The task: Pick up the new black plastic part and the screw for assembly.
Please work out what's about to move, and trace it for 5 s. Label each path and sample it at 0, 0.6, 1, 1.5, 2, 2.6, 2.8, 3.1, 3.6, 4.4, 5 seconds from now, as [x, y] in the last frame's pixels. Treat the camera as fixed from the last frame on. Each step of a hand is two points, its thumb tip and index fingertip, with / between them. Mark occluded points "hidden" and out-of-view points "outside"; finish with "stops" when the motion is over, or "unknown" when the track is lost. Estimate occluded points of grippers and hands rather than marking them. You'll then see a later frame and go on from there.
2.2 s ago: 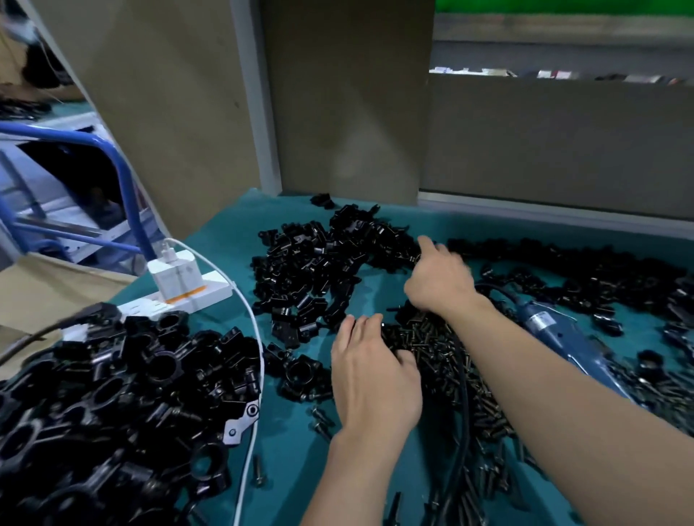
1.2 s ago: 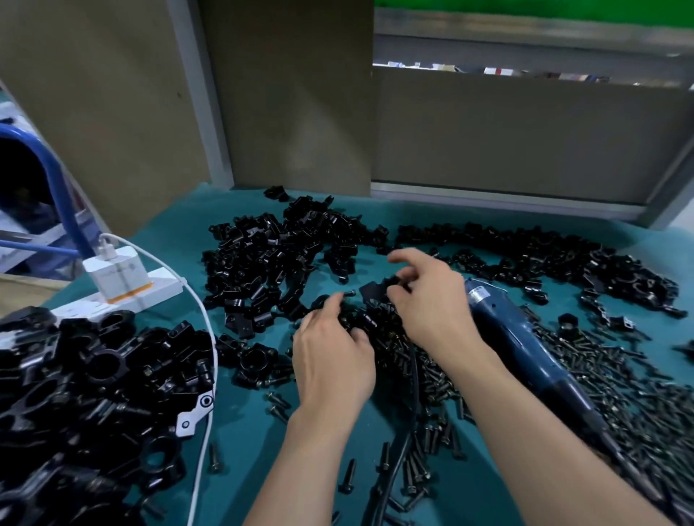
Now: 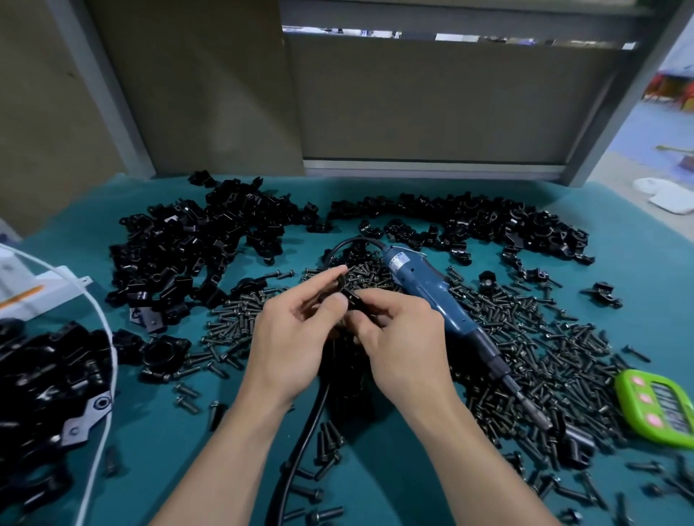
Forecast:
black plastic clamp body: [349, 300] [348, 304] [314, 297] [308, 301] [313, 306] [318, 305] [323, 312] [339, 316] [358, 319] [335, 326] [346, 317]
black plastic clamp cap: hidden hidden hidden hidden [427, 250] [426, 223] [361, 295] [367, 310] [375, 313] [355, 313] [358, 312]
left hand: [344, 301]/[346, 261] [342, 303]/[357, 279] [331, 300]/[339, 289] [326, 303]/[334, 292] [330, 307]/[338, 299] [336, 309]/[344, 298] [346, 317]/[355, 301] [378, 337]/[369, 296] [389, 329]/[360, 299] [343, 300]/[366, 302] [344, 292]/[351, 307]
right hand: [348, 311]/[344, 291] [356, 317]/[349, 296] [450, 229]/[423, 230] [413, 247]/[423, 241] [450, 235]/[426, 236] [422, 232]/[419, 223] [362, 295]/[364, 281] [373, 298]/[361, 288] [378, 311]/[371, 310] [358, 320]/[370, 321] [362, 308]/[360, 296]

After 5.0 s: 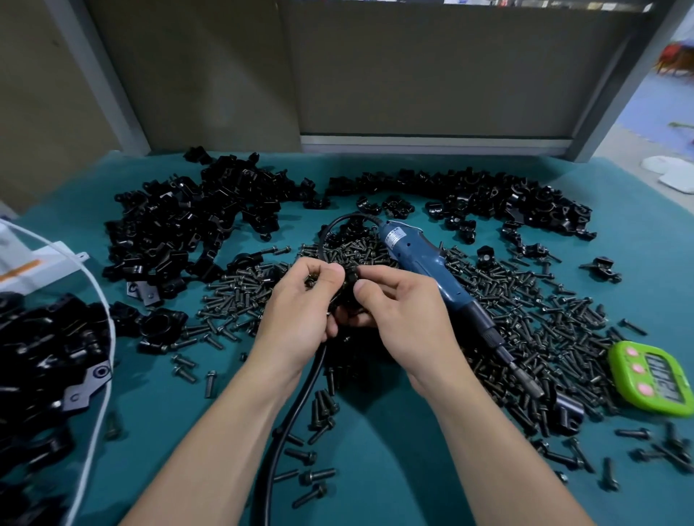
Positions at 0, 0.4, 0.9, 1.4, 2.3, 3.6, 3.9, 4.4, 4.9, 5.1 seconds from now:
black plastic clamp body: [339, 290] [342, 291] [345, 278] [348, 294] [280, 261] [351, 294] [353, 292] [355, 301] stops
black plastic clamp cap: [351, 284] [351, 278] [353, 268] [360, 281] [289, 249] [366, 286] [366, 286] [375, 295] stops
dark metal screw: hidden hidden hidden hidden hidden [377, 286] [376, 292] [384, 298] [383, 300] [380, 304]
left hand: [337, 265]/[345, 280] [341, 278]/[358, 273] [346, 282]/[347, 261] [344, 278]/[367, 262] [273, 247]/[284, 244] [373, 303]/[374, 266] [375, 307]/[376, 269] [380, 315]/[380, 267] [380, 311]/[372, 271] [378, 310]/[369, 274]
right hand: [356, 281]/[353, 269] [346, 291]/[348, 266] [349, 281]/[354, 259] [357, 302]/[352, 267] [377, 340]/[346, 346] [381, 293]/[384, 280] [375, 298]/[379, 296] [391, 284]/[407, 332] [389, 291]/[391, 300] [386, 282]/[397, 325]

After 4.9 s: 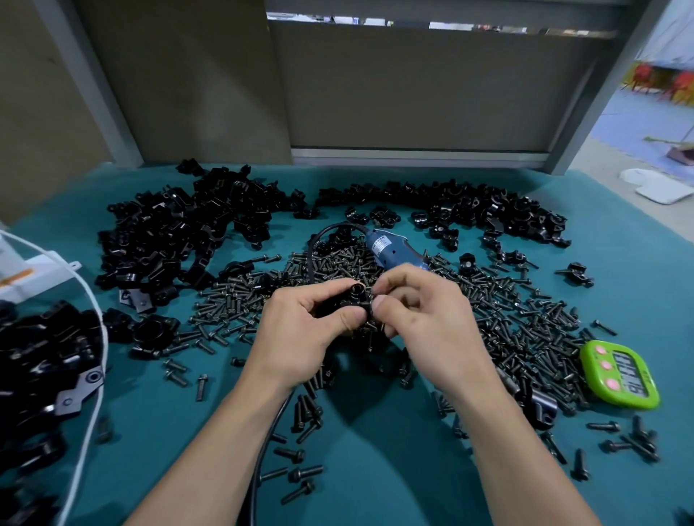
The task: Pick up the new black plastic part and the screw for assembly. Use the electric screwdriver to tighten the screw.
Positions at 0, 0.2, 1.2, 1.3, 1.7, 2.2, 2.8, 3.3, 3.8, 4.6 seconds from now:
black plastic clamp body: [339, 303] [339, 303] [341, 303] [341, 305] [345, 308] [341, 303] [266, 269] [305, 296] [314, 303] [314, 308]
black plastic clamp cap: [358, 296] [356, 297] [355, 297] [354, 298] [359, 302] [358, 296] [280, 269] [320, 292] [329, 296] [330, 301]
dark metal screw: [368, 304] [366, 307] hidden hidden hidden [375, 310] [350, 304] [331, 300] [338, 300] [338, 305]
blue corded electric screwdriver: [408, 261] [408, 261] [408, 261] [408, 261] [408, 261] [408, 261] [436, 229] [453, 241] [462, 270] [463, 273]
left hand: [365, 313]/[358, 276] [364, 313]/[355, 279] [360, 315]/[351, 282] [362, 323]/[356, 288] [363, 320]/[362, 289] [365, 311]/[354, 280] [271, 263]/[258, 250] [332, 299]/[317, 271] [340, 308]/[327, 279] [337, 316]/[326, 282]
right hand: [374, 294]/[376, 303] [371, 286]/[382, 327] [366, 294]/[375, 321] [367, 285]/[385, 330] [372, 288]/[388, 328] [396, 269]/[398, 310] [421, 251]/[441, 234] [424, 229]/[438, 232] [442, 251]/[454, 251] [440, 252]/[452, 251]

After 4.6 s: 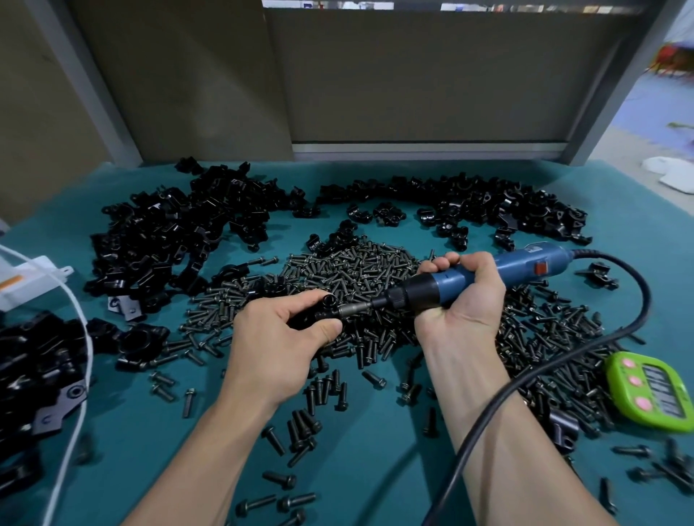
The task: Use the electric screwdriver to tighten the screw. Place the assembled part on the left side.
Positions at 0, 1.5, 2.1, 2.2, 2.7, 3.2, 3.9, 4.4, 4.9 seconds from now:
black plastic clamp body: [311, 314] [324, 348] [302, 333] [295, 333] [264, 287] [290, 282] [278, 292] [280, 297] [301, 302]
black plastic clamp cap: [327, 307] hidden [323, 327] [318, 327] [274, 267] [299, 264] [289, 273] [291, 281] [312, 291]
blue corded electric screwdriver: [472, 279] [471, 264] [462, 264] [464, 259] [452, 263] [426, 266] stops
left hand: [335, 323]/[323, 287] [346, 314]/[341, 340] [321, 293]/[306, 330] [316, 295]/[297, 334] [244, 251]/[287, 266] [278, 268]/[301, 250] [267, 263]/[296, 274] [268, 268]/[296, 280] [318, 302]/[327, 275]
right hand: [447, 254]/[460, 252] [444, 245]/[460, 240] [444, 237]/[436, 222] [448, 232]/[440, 217] [436, 250]/[461, 220] [420, 287]/[444, 252] [399, 328]/[384, 329] [399, 335]/[389, 342] [385, 287]/[372, 273]

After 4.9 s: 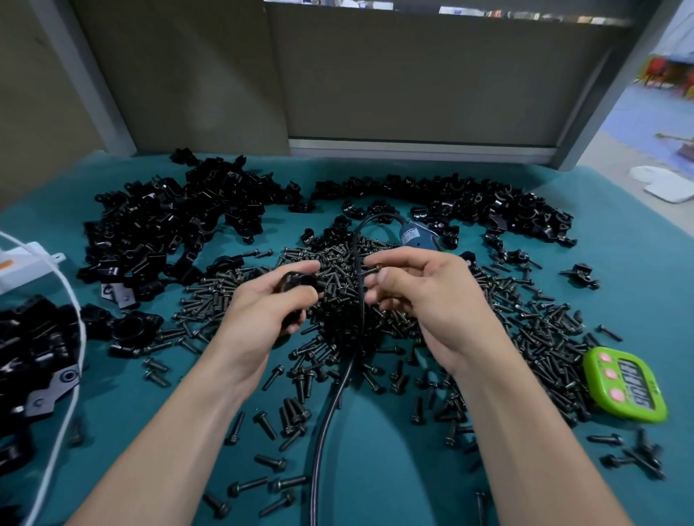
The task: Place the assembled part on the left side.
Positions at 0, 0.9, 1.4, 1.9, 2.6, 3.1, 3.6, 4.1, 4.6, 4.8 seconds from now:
black plastic clamp body: [296, 293] [319, 304] [319, 307] [322, 306] [326, 315] [324, 309] [335, 313] [328, 308] [331, 293] [342, 280]
black plastic clamp cap: [307, 283] hidden hidden hidden hidden hidden hidden hidden hidden [352, 272]
dark metal screw: [371, 270] [337, 293] [334, 301] [334, 301] hidden hidden hidden hidden hidden [365, 273]
left hand: [312, 293]/[322, 268] [346, 302]/[347, 278] [341, 307]/[340, 299] [341, 304]/[343, 298] [341, 311]/[352, 301] [345, 307]/[346, 305] [346, 312]/[347, 311] [338, 306]/[349, 298] [319, 321]/[345, 251] [337, 310]/[344, 259]
right hand: [378, 280]/[366, 266] [346, 289]/[341, 280] [339, 298]/[337, 300] [341, 291]/[345, 302] [339, 293]/[360, 325] [341, 302]/[348, 313] [339, 285]/[357, 319] [336, 281]/[349, 318] [327, 303]/[327, 290] [363, 295]/[342, 268]

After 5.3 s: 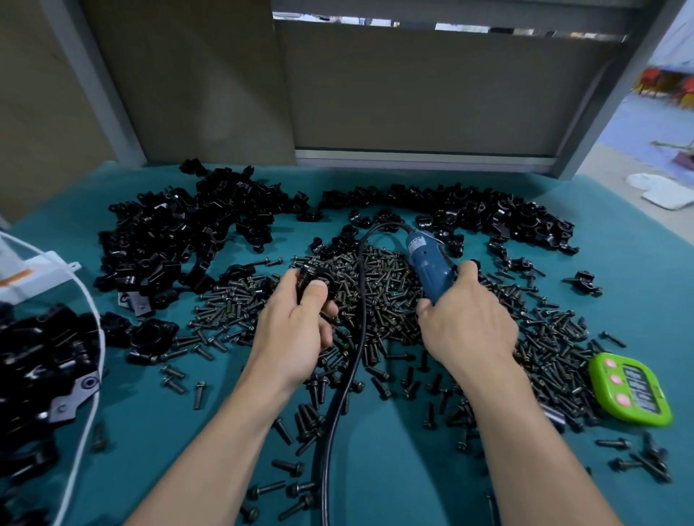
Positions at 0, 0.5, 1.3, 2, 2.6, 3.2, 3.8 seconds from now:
black plastic clamp body: [310, 284] [311, 289] [337, 319] [335, 318] [331, 319] [327, 318] [333, 320]
black plastic clamp cap: [322, 280] [326, 286] [352, 321] [351, 321] [347, 319] [344, 319] hidden
dark metal screw: hidden hidden [369, 330] [366, 330] [360, 331] [353, 331] hidden
blue corded electric screwdriver: [438, 277] [474, 228] [514, 286] [519, 278] [515, 280] [510, 279] [520, 264]
left hand: [313, 280]/[313, 263] [320, 284]/[323, 300] [347, 322]/[329, 332] [346, 324]/[333, 332] [340, 323]/[330, 336] [333, 318]/[333, 307] [338, 321]/[321, 343]
right hand: [426, 296]/[456, 286] [454, 248]/[459, 218] [480, 262]/[492, 265] [480, 256]/[493, 257] [470, 261]/[486, 261] [465, 261]/[482, 262] [468, 251]/[487, 247]

